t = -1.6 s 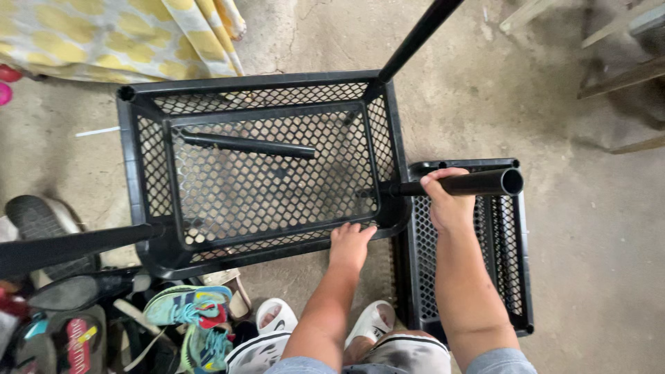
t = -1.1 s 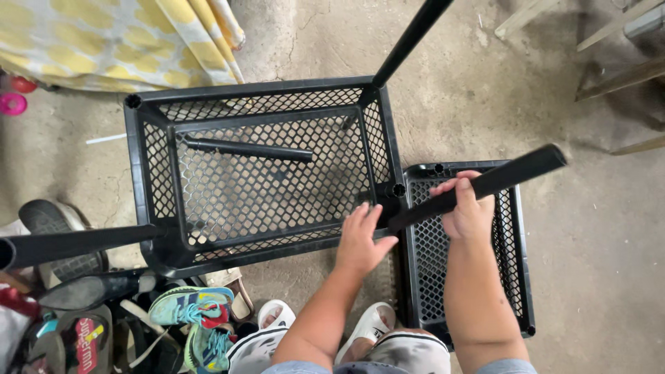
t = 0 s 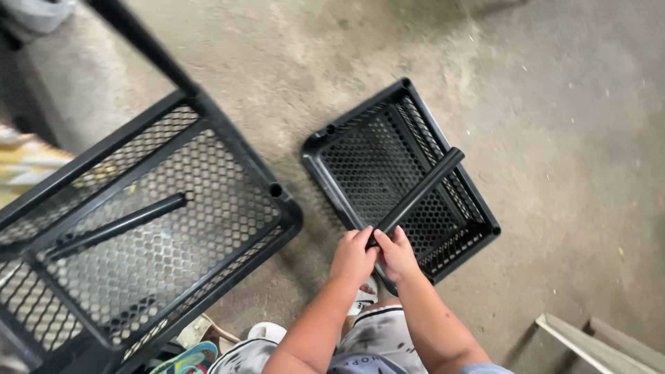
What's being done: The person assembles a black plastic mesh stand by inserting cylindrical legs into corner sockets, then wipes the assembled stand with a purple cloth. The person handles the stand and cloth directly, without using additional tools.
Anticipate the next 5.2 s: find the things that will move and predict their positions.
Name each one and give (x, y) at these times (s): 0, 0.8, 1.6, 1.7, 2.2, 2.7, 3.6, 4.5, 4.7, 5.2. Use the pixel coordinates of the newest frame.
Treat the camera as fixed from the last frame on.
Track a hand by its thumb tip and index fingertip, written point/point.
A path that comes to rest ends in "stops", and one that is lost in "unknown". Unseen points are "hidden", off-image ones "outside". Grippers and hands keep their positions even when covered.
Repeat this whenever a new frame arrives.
black plastic tube leg: (416, 195) (435, 237) (398, 173) stops
black plastic tube leg: (120, 225) (120, 225) (120, 225) (120, 225) (120, 225) (120, 225) (120, 225) (120, 225) (117, 231) (124, 246)
left hand: (375, 248)/(370, 227) (394, 247)/(389, 231) (392, 240)/(389, 227) (387, 235)/(387, 225) (326, 242)/(323, 229) (203, 285)/(198, 272) (103, 335)/(101, 320) (101, 298)/(96, 289) (101, 297)/(96, 288) (108, 296)/(102, 289)
right hand: (376, 231)/(381, 227) (405, 252)/(407, 255) (398, 245)/(399, 240) (393, 238)/(393, 233) (341, 237)/(340, 230) (250, 269)/(249, 259) (161, 300)/(164, 288) (162, 234)/(158, 221) (162, 231)/(151, 214) (168, 241)/(151, 219)

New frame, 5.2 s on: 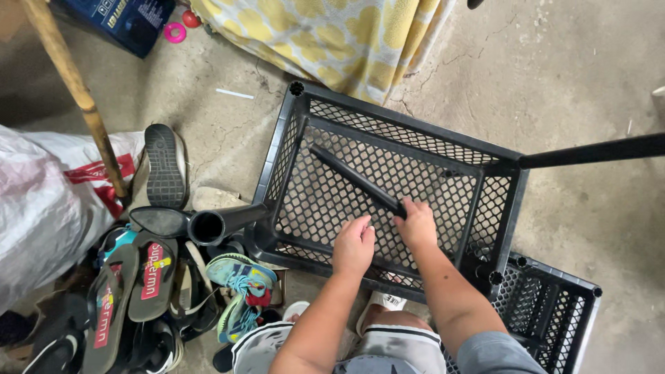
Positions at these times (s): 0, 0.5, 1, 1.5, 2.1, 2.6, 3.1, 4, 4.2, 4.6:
black plastic tube leg: (359, 182) (364, 197) (384, 243) (416, 250) (572, 371) outside outside outside stops
left hand: (372, 228)/(369, 217) (377, 230)/(378, 215) (392, 255)/(406, 234) (425, 269)/(422, 235) (501, 352)/(502, 331) outside outside outside outside/(563, 370) (501, 335)/(498, 319)
right hand: (396, 220)/(406, 197) (399, 235)/(404, 218) (452, 261)/(463, 240) (394, 294)/(411, 268) (501, 359)/(510, 353) outside outside outside (545, 373)/(542, 371) (486, 336)/(489, 323)

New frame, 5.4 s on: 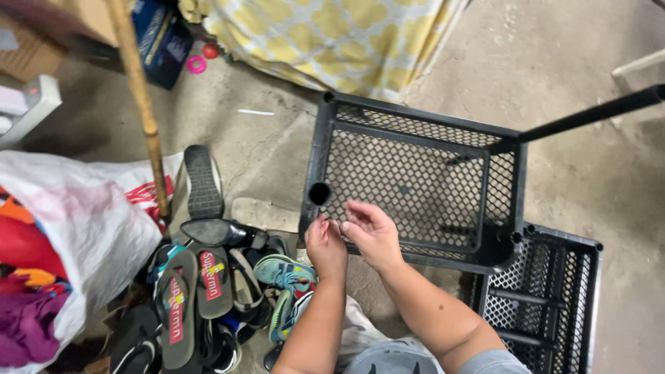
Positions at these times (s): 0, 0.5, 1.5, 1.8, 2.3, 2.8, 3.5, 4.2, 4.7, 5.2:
black plastic tube leg: (318, 197) (336, 200) (339, 200) (338, 197) (343, 200) stops
left hand: (332, 223)/(325, 215) (319, 227)/(304, 211) (320, 226)/(306, 209) stops
right hand: (347, 225)/(351, 205) (303, 206)/(324, 182) (311, 219)/(310, 194) (305, 200)/(315, 187) (308, 189)/(330, 181) (307, 208)/(318, 193) (310, 192)/(325, 183) (315, 213)/(321, 197) (312, 192)/(328, 185) (313, 217)/(319, 201)

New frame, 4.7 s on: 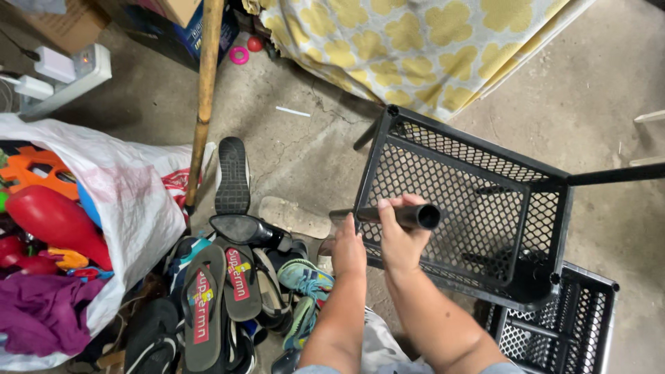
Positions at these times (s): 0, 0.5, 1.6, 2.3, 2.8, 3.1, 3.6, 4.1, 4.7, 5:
black plastic tube leg: (400, 216) (400, 215) (392, 213) (413, 212) (479, 235) (516, 245) (586, 334) (554, 355) (534, 316) (534, 316)
left hand: (359, 234)/(347, 212) (359, 233)/(347, 211) (354, 232)/(342, 211) (348, 230)/(337, 209) (463, 275)/(458, 240) (511, 288)/(519, 255) (605, 357)/(611, 331) outside/(616, 362) (608, 372)/(604, 354) (618, 364)/(614, 346)
right hand: (379, 203)/(397, 199) (378, 230)/(390, 214) (372, 225)/(377, 204) (400, 228)/(406, 205) (504, 231)/(507, 214) (499, 281)/(504, 263) (595, 342)/(595, 335) (567, 353)/(565, 356) (539, 350)/(540, 350) (555, 340)/(549, 335)

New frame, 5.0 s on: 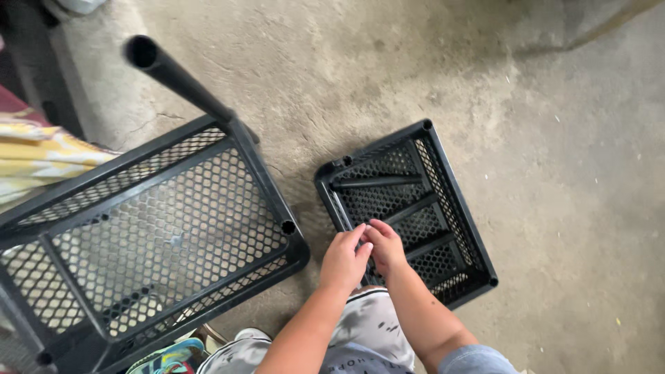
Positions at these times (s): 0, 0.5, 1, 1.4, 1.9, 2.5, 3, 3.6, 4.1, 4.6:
black plastic tube leg: (179, 81) (179, 81) (179, 81) (179, 81) (222, 68) (235, 70) (250, 74) (282, 90) (366, 114) (420, 202)
left hand: (370, 246)/(364, 226) (326, 217)/(321, 200) (267, 206)/(254, 192) (214, 175)/(201, 158) (187, 153)/(181, 131) (189, 155)/(185, 128) (188, 155)/(186, 131) (223, 161)/(202, 132) (306, 184)/(300, 159) (369, 232)/(370, 213)
right hand: (368, 229)/(370, 221) (341, 201)/(338, 188) (285, 177)/(283, 163) (229, 129)/(233, 111) (200, 79)/(223, 63) (208, 82)/(217, 68) (213, 73)/(225, 69) (253, 83)/(255, 77) (312, 177)/(318, 163) (385, 226)/(386, 224)

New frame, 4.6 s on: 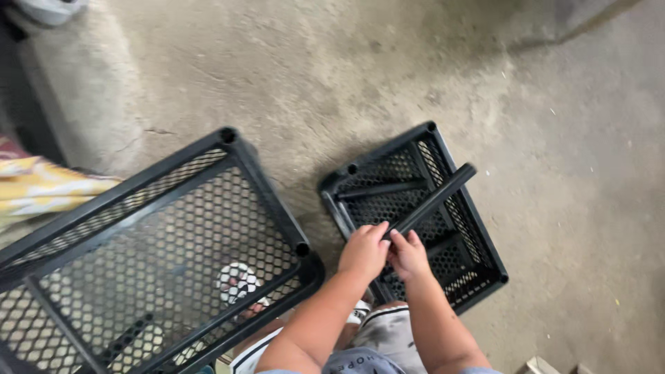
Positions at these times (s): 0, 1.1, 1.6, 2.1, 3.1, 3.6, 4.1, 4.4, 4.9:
black plastic tube leg: (429, 204) (406, 210) (406, 210) hidden hidden hidden hidden hidden hidden
left hand: (387, 243)/(386, 222) (384, 238)/(387, 225) (298, 262)/(291, 252) outside outside outside outside outside outside
right hand: (395, 231)/(396, 229) (387, 236)/(385, 236) (314, 250)/(308, 242) (191, 346)/(180, 337) outside outside outside outside outside

